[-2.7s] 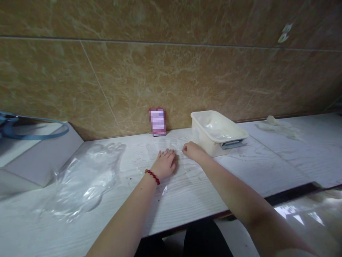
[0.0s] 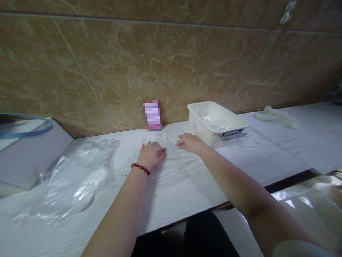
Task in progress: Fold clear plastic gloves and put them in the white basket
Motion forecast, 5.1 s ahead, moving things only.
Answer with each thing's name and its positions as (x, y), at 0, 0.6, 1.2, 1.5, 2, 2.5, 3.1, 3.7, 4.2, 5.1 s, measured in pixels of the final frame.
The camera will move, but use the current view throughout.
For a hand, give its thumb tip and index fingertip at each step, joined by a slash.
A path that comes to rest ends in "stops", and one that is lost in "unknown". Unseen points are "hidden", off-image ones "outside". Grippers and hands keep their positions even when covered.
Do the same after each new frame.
clear plastic glove: (167, 153) (163, 158) (158, 157) (158, 158) (158, 158) (157, 159) (157, 160) (158, 160) stops
left hand: (165, 154)/(164, 150) (127, 154)/(127, 152) (135, 152)/(135, 158) (140, 150)/(140, 150) (147, 150)/(147, 150) (138, 159)/(139, 156) (146, 162)/(149, 156) (145, 165)/(147, 158) (146, 172)/(145, 157) (145, 173)/(145, 156)
right hand: (179, 147)/(176, 145) (180, 147)/(176, 145) (180, 147)/(175, 145) (180, 147)/(176, 145) (171, 144)/(168, 143) (158, 167)/(155, 163) (160, 164)/(158, 163) (161, 164)/(160, 164) (163, 162)/(162, 162) (181, 144)/(174, 146)

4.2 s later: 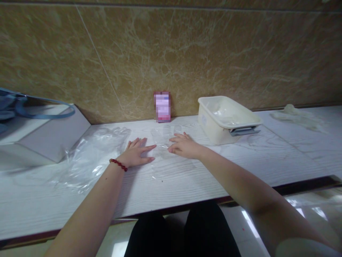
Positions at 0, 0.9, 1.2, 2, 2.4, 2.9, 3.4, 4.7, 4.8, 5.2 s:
clear plastic glove: (166, 150) (167, 149) (168, 150) (168, 149) (169, 150) (170, 149) (170, 149) (169, 138) (168, 141) (170, 146)
left hand: (153, 159)/(153, 146) (153, 160)/(153, 145) (152, 158)/(153, 143) (149, 175)/(155, 162) (146, 177)/(154, 171) (152, 172)/(156, 172) (154, 178)/(157, 179) (153, 123)/(153, 123) (153, 125)/(151, 122) (160, 172)/(162, 157)
right hand: (170, 152)/(169, 152) (188, 137)/(181, 138) (191, 138)/(185, 138) (189, 142)/(182, 143) (189, 141)/(185, 141) (190, 159)/(185, 150) (193, 153)/(186, 147) (186, 134)/(185, 136) (186, 133)/(185, 136) (186, 147)/(186, 144)

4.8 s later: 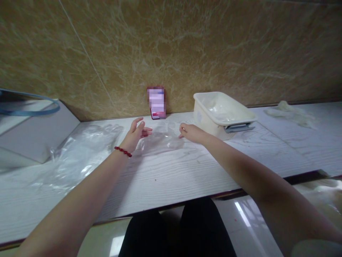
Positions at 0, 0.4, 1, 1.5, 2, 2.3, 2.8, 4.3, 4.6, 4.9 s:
clear plastic glove: (162, 138) (164, 143) (168, 133) (165, 130) (163, 131) (163, 131) (162, 130) (163, 131) (162, 131) (166, 131)
left hand: (145, 122)/(144, 119) (153, 171)/(156, 155) (158, 134)/(159, 132) (157, 123)/(155, 114) (153, 130)/(154, 128) (152, 131)/(151, 127) (150, 130)/(150, 125) (155, 136)/(155, 128) (155, 136)/(152, 125) (163, 134)/(165, 128)
right hand: (180, 130)/(179, 133) (180, 145)/(180, 141) (177, 140)/(178, 141) (174, 131)/(175, 127) (173, 129)/(175, 120) (174, 129)/(174, 121) (172, 128)/(172, 121) (169, 129)/(173, 122) stops

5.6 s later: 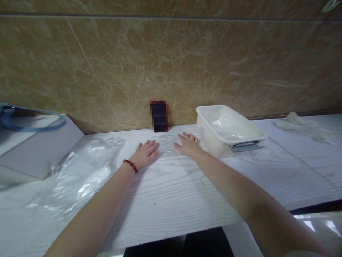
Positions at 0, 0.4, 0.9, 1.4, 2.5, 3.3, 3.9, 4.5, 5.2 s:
clear plastic glove: (167, 145) (167, 145) (167, 145) (167, 146) (172, 147) (173, 147) (167, 146) (168, 162) (165, 159)
left hand: (159, 152)/(159, 145) (157, 149)/(154, 141) (157, 132)/(149, 121) (161, 125)/(153, 114) (167, 156)/(170, 148) (174, 158)/(172, 148) (158, 142)/(166, 140) (156, 161)/(160, 153) (150, 150)/(155, 148)
right hand: (174, 144)/(179, 135) (175, 142)/(179, 133) (176, 141)/(180, 134) (176, 141)/(180, 134) (184, 156)/(182, 154) (183, 151)/(182, 151) (186, 135)/(176, 139) (174, 155)/(171, 154) (178, 155)/(179, 153)

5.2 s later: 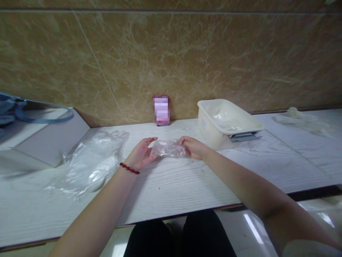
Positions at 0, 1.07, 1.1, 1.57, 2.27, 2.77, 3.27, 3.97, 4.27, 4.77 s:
clear plastic glove: (168, 149) (171, 145) (171, 145) (172, 143) (217, 96) (215, 103) (220, 118) hidden hidden hidden
left hand: (154, 140)/(158, 139) (165, 150)/(162, 135) (165, 149)/(161, 135) (167, 148)/(161, 134) (164, 145)/(161, 134) (164, 144)/(161, 134) (165, 144)/(161, 134) (165, 145)/(166, 141) (166, 144)/(166, 140) (158, 150)/(161, 146)
right hand: (180, 146)/(181, 144) (179, 139)/(179, 140) (179, 139)/(179, 140) (177, 140)/(177, 142) (223, 93)/(225, 93) (219, 101)/(221, 98) (219, 115)/(221, 115) (203, 100)/(202, 101) (170, 136)/(169, 139) (168, 139)/(168, 141)

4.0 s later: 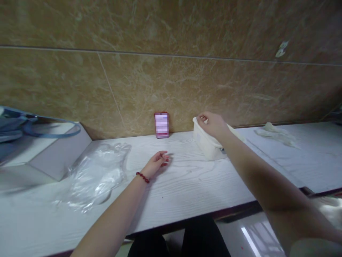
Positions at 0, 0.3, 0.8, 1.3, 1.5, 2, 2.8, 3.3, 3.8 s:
clear plastic glove: hidden hidden hidden (98, 172) (99, 172) (99, 170) (99, 154) (112, 156) (147, 158)
left hand: (167, 157)/(167, 153) (167, 156)/(167, 152) (160, 162)/(163, 158) (120, 159)/(105, 155) (118, 161)/(109, 157) (117, 162)/(111, 160) (99, 148)/(100, 148) (101, 143)/(106, 141) (133, 146)/(138, 145)
right hand: (198, 121)/(197, 121) (170, 149)/(169, 152) (169, 151)/(169, 153) (169, 152)/(168, 154) (168, 152)/(168, 154) (168, 152)/(168, 154) (168, 152)/(168, 155) (166, 153)/(166, 155) (168, 150)/(161, 149)

